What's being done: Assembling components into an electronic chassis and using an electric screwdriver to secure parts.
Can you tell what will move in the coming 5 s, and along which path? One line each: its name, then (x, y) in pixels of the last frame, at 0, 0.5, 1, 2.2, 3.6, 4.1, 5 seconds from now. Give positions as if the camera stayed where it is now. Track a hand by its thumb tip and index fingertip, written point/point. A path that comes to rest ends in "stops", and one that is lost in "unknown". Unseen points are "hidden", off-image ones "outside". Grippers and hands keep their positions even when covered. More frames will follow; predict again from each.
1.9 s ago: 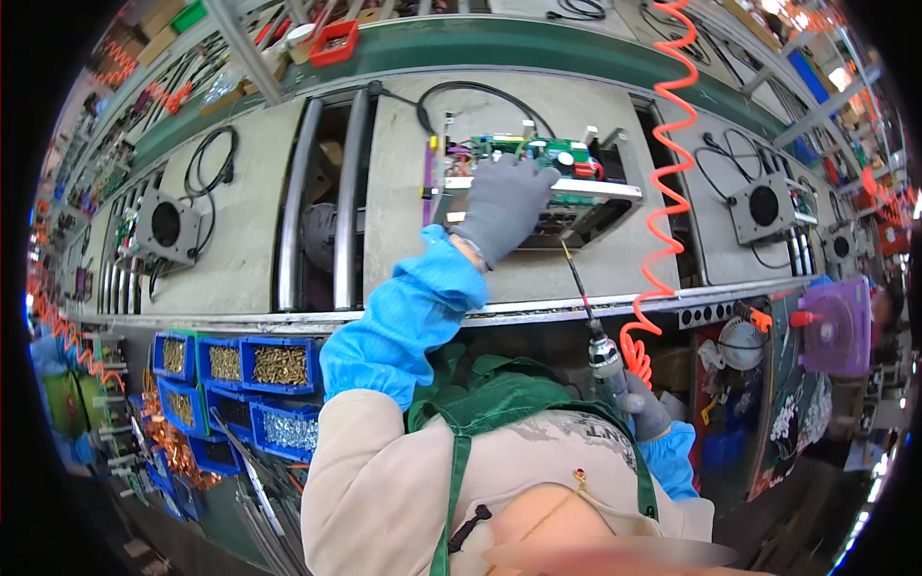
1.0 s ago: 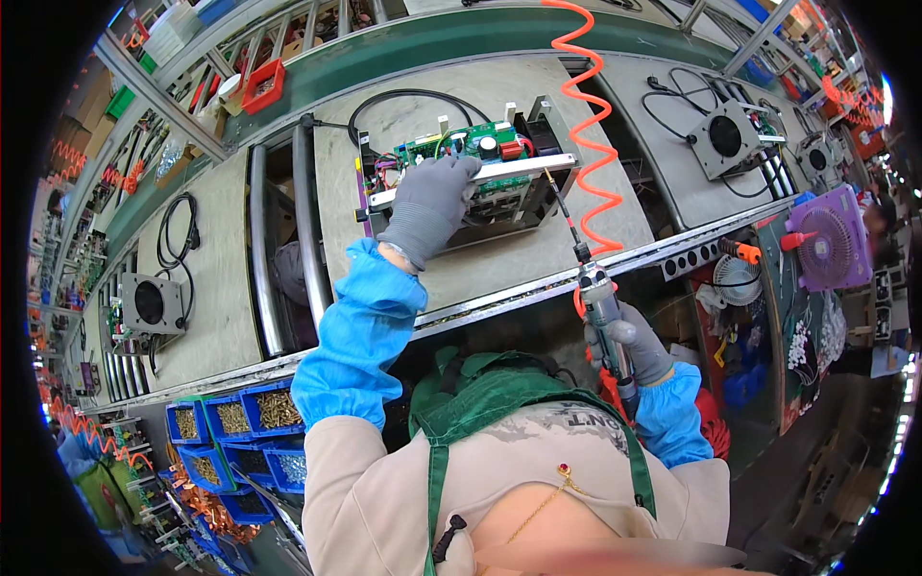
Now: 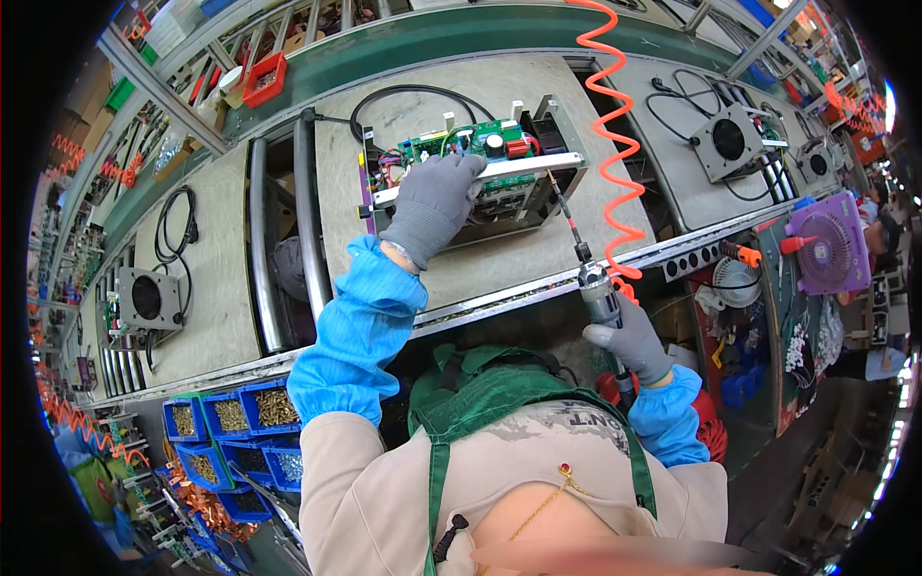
metal chassis with green circuit board: (474, 184) (483, 182) (468, 188) (468, 188) (491, 181) (493, 179) (487, 173)
silver power screwdriver: (599, 297) (612, 298) (624, 288) (628, 270) (594, 287) stops
left hand: (475, 183)/(479, 165) (485, 182)/(490, 174) (267, 420)/(264, 415) (306, 454)/(304, 455) (541, 159)/(540, 152) (543, 173)/(547, 162) (553, 172)/(560, 148)
right hand: (586, 331)/(592, 305) (639, 317)/(607, 277) (645, 292)/(613, 289) (629, 259)/(590, 266) (616, 320)/(584, 301) (611, 320)/(582, 299) (607, 327)/(611, 256)

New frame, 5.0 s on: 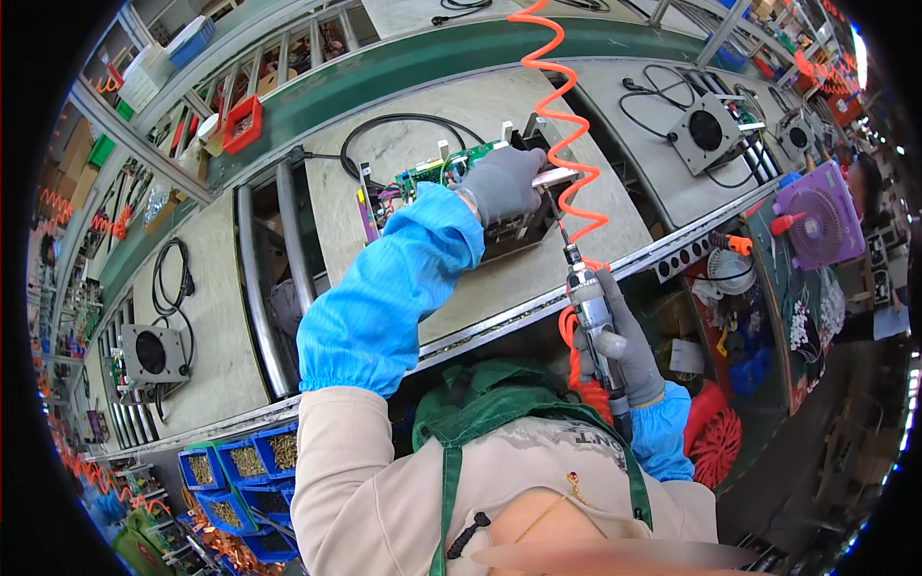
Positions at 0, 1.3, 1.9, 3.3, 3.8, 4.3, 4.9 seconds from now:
metal chassis with green circuit board: (468, 202) (491, 194) stops
silver power screwdriver: (589, 305) (619, 284) (627, 282) (516, 366) (515, 377) (498, 370) (560, 347)
brass screw: hidden hidden hidden (402, 334) (397, 352) (380, 339) (448, 269)
left hand: (532, 194)/(536, 168) (487, 222)/(418, 186) (480, 279)/(427, 233) (388, 342)/(386, 322) (393, 348)/(396, 326) (314, 494)/(313, 494) (291, 457)/(286, 449)
right hand: (601, 343)/(598, 271) (639, 313)/(622, 254) (659, 296)/(614, 284) (547, 405)/(502, 343) (548, 412)/(497, 354) (533, 400)/(482, 343) (590, 390)/(545, 323)

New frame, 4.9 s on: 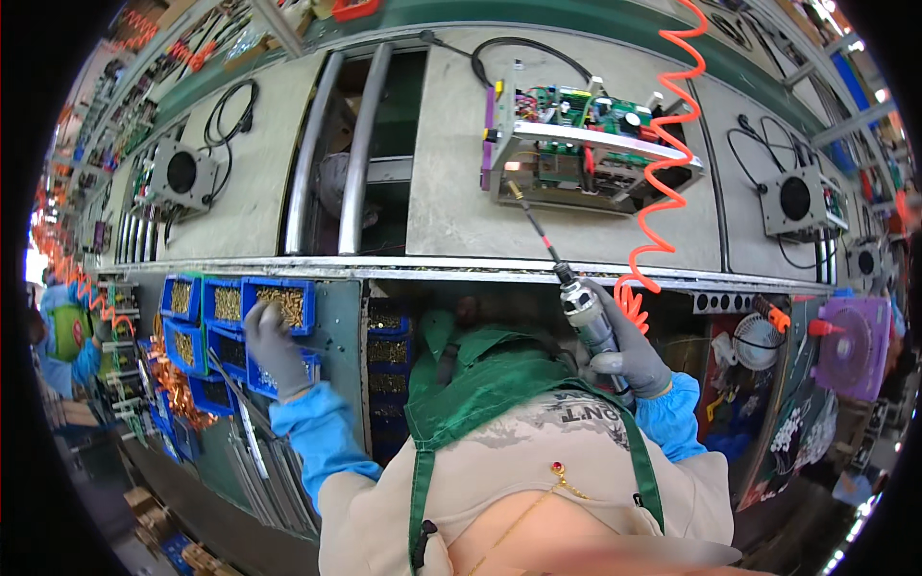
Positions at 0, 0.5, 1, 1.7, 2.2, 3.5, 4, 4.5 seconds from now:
silver power screwdriver: (586, 314) (702, 284) (726, 225) (709, 194) (691, 214) (671, 213) (672, 217) (698, 306)
brass screw: (514, 189) (610, 157) (611, 153) hidden hidden hidden hidden hidden
left hand: (272, 311)/(271, 302) (602, 123)/(604, 115) (600, 135)/(600, 128) (599, 133)/(605, 128) (596, 139)/(599, 134) (594, 170)/(602, 138) (595, 166)/(604, 138) (616, 308)/(650, 275)
right hand: (596, 369)/(582, 286) (627, 339)/(635, 271) (669, 327)/(646, 266) (642, 308)/(635, 255) (623, 317)/(631, 258) (603, 316)/(628, 256) (603, 316)/(628, 257) (653, 355)/(677, 305)

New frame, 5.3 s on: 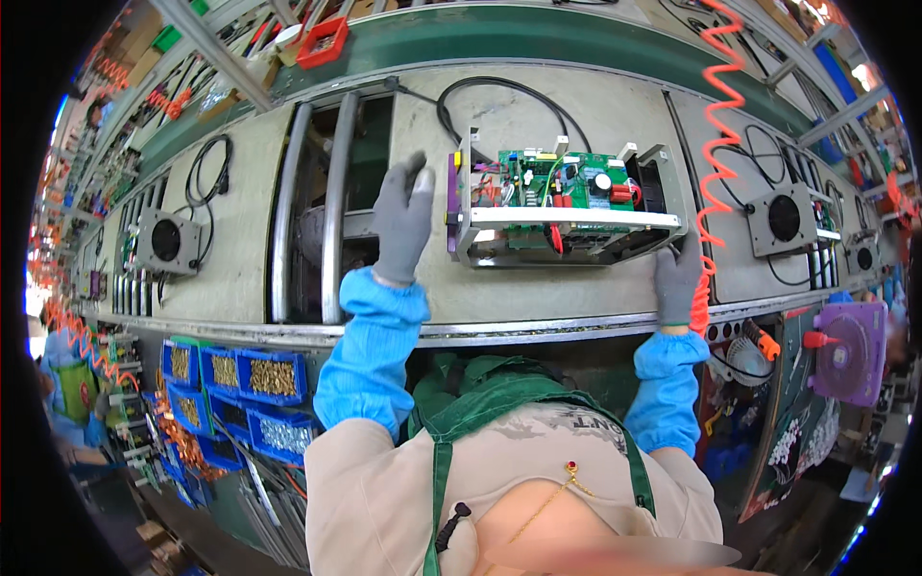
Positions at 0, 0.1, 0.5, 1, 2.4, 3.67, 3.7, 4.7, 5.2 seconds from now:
metal chassis with green circuit board: (562, 204) (568, 203) (561, 206) (546, 189) (516, 204) (478, 221) (472, 224) (456, 218) (478, 201)
silver power screwdriver: (669, 301) (670, 286) (669, 222) (669, 222) (607, 276) (610, 266) (610, 266) (610, 266) (619, 257)
black power cord: (493, 84) (493, 84) (493, 84) (493, 84) (395, 144) (429, 91) stops
left hand: (427, 177)/(421, 158) (466, 153)/(461, 131) (469, 141)/(482, 148) (490, 273)/(473, 247) (334, 170)/(337, 171) (393, 143)/(397, 128) (376, 157)/(380, 141) (347, 208)/(338, 200) (387, 244)/(367, 235)
right hand: (661, 247)/(678, 220) (652, 251)/(666, 226) (624, 260)/(667, 244) (571, 142)/(585, 116) (613, 248)/(612, 231) (579, 237)/(552, 229) (579, 231)/(549, 226) (527, 338)/(563, 269) (586, 274)/(607, 230)

